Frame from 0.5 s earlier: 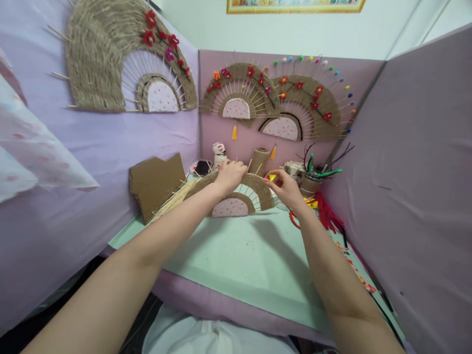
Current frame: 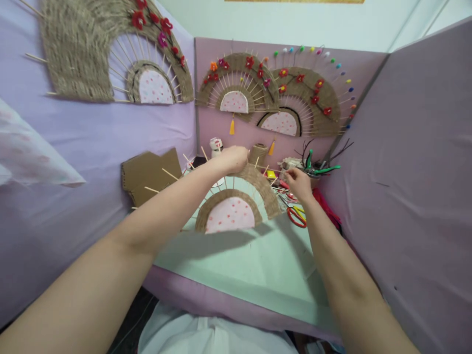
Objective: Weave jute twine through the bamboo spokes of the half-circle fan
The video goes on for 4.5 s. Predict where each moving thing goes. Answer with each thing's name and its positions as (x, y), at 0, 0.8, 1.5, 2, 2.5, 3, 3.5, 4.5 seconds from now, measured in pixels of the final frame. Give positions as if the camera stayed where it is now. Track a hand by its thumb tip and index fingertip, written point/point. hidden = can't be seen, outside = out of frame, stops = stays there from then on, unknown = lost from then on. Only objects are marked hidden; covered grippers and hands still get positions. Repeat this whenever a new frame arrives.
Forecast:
half-circle jute and bamboo fan: (230, 197) (226, 220) (218, 226) stops
large spool of jute twine: (257, 156) (253, 157) (240, 168) (237, 182) (239, 192) (234, 194) (228, 186) (247, 211)
left hand: (242, 164)/(244, 167) (244, 202)/(246, 201) (241, 187)/(234, 174) (229, 195)/(232, 185) unknown
right hand: (285, 174)/(284, 176) (256, 150)/(262, 140) (249, 186)/(247, 171) (239, 214)/(233, 200) (261, 197)/(265, 191) (332, 197)/(323, 207) (283, 208)/(289, 194) (311, 191)/(306, 199)

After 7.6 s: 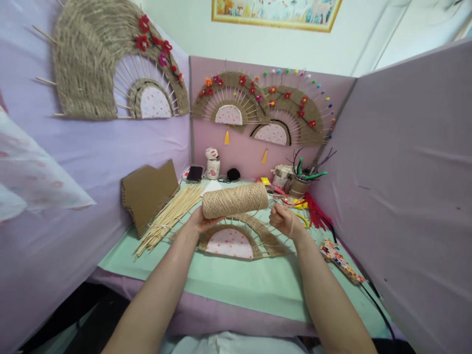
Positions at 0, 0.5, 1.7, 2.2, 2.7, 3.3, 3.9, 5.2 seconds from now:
large spool of jute twine: (235, 201) (231, 197) (244, 216) (234, 198) (236, 197) (244, 211) (233, 198) (242, 212)
left hand: (212, 202)/(218, 197) (209, 201)/(214, 195) (221, 209)/(227, 203) (212, 199)/(216, 191) (216, 201)/(216, 189) (222, 209)/(225, 195) (209, 196)/(216, 192) (217, 206)/(223, 203)
right hand: (275, 205)/(277, 213) (300, 209)/(299, 206) (308, 194)/(306, 202) (338, 203)/(329, 205) (289, 196)/(281, 190) (289, 196)/(287, 199) (334, 202)/(327, 206) (312, 195)/(309, 201)

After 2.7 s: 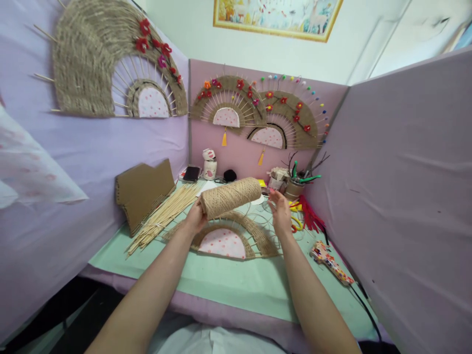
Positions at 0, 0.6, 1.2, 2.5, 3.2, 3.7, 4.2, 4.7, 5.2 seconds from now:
large spool of jute twine: (231, 198) (238, 211) (228, 198) (236, 212) (227, 198) (229, 195) (238, 212) (223, 194) (230, 195)
left hand: (211, 200)/(211, 189) (217, 209)/(219, 195) (204, 196)/(211, 192) (212, 206)/(218, 203) (204, 198)/(208, 193) (205, 195)/(209, 190) (216, 203)/(219, 199) (201, 196)/(203, 190) (206, 196)/(209, 191)
right hand: (282, 198)/(275, 192) (282, 197)/(280, 200) (325, 204)/(319, 208) (305, 197)/(301, 202) (306, 199)/(299, 204) (259, 208)/(246, 202) (294, 196)/(290, 204) (336, 207)/(325, 210) (270, 201)/(271, 191)

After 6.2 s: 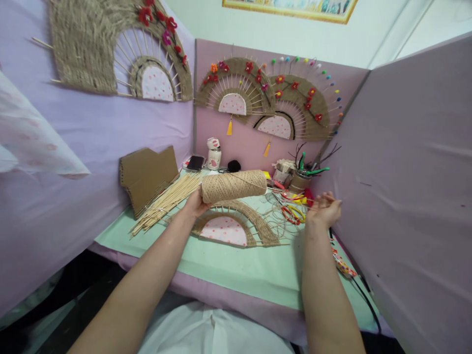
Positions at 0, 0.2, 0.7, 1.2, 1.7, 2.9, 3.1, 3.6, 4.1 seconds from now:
large spool of jute twine: (234, 186) (232, 188) (239, 197) (236, 192) (243, 208) (240, 200) (242, 207) (229, 182) (232, 191)
left hand: (208, 184)/(214, 182) (211, 185)/(213, 180) (217, 188)/(220, 185) (211, 186)/(216, 183) (219, 195)/(222, 189) (216, 195)/(221, 190) (218, 192)/(225, 191) (205, 186)/(210, 179) (210, 190)/(217, 185)
right hand: (341, 202)/(329, 198) (346, 200)/(332, 192) (288, 188)/(280, 187) (272, 195)/(255, 196) (296, 187)/(294, 194) (280, 190)/(274, 187) (267, 192)/(252, 193) (272, 195)/(272, 206) (301, 187)/(298, 194)

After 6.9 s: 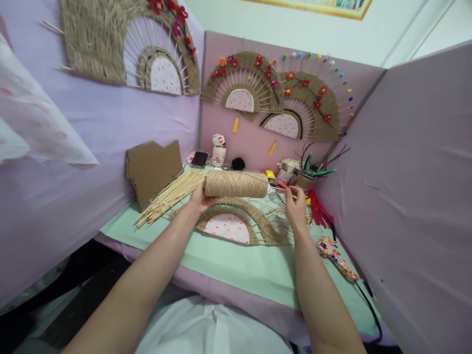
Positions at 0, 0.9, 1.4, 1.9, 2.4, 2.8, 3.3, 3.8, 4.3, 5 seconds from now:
large spool of jute twine: (236, 184) (242, 201) (235, 184) (231, 184) (235, 185) (239, 188) (237, 189) (238, 194) (226, 182) (233, 185)
left hand: (211, 182)/(216, 177) (218, 191)/(225, 187) (213, 186)/(219, 178) (209, 183)/(214, 177) (210, 184)/(216, 178) (214, 186)/(221, 180) (212, 185)/(218, 180) (214, 188)/(220, 182) (202, 181)/(206, 175) (208, 182)/(212, 176)
right hand: (286, 189)/(287, 187) (316, 194)/(308, 191) (315, 189)/(299, 187) (358, 204)/(345, 197) (282, 191)/(282, 188) (279, 191)/(257, 188) (301, 187)/(289, 193) (330, 194)/(317, 187) (327, 191)/(313, 193) (260, 200)/(248, 201)

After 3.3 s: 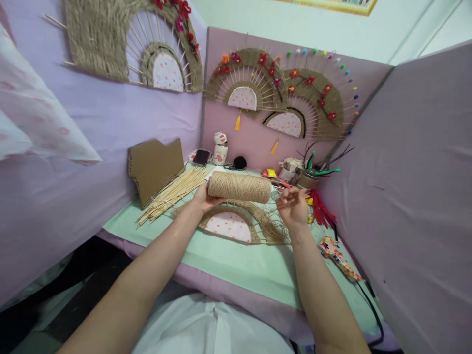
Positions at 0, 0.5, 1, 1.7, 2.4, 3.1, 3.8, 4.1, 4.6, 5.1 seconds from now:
large spool of jute twine: (240, 188) (241, 193) (228, 180) (235, 183) (232, 185) (230, 180) (237, 182) (273, 148) (269, 150) (259, 159)
left hand: (214, 183)/(220, 178) (217, 186)/(223, 180) (204, 179)/(209, 173) (210, 180)/(215, 174) (209, 182)/(214, 176) (205, 178)/(208, 173) (221, 182)/(222, 175) (220, 180)/(220, 180) (226, 187)/(226, 186) (228, 186)/(229, 188)
right hand: (304, 186)/(293, 192) (334, 194)/(321, 187) (331, 191)/(316, 193) (263, 199)/(250, 200) (363, 209)/(350, 203) (262, 196)/(274, 179) (248, 191)/(248, 171) (269, 165)/(284, 149) (258, 158)/(272, 152) (252, 165)/(263, 163)

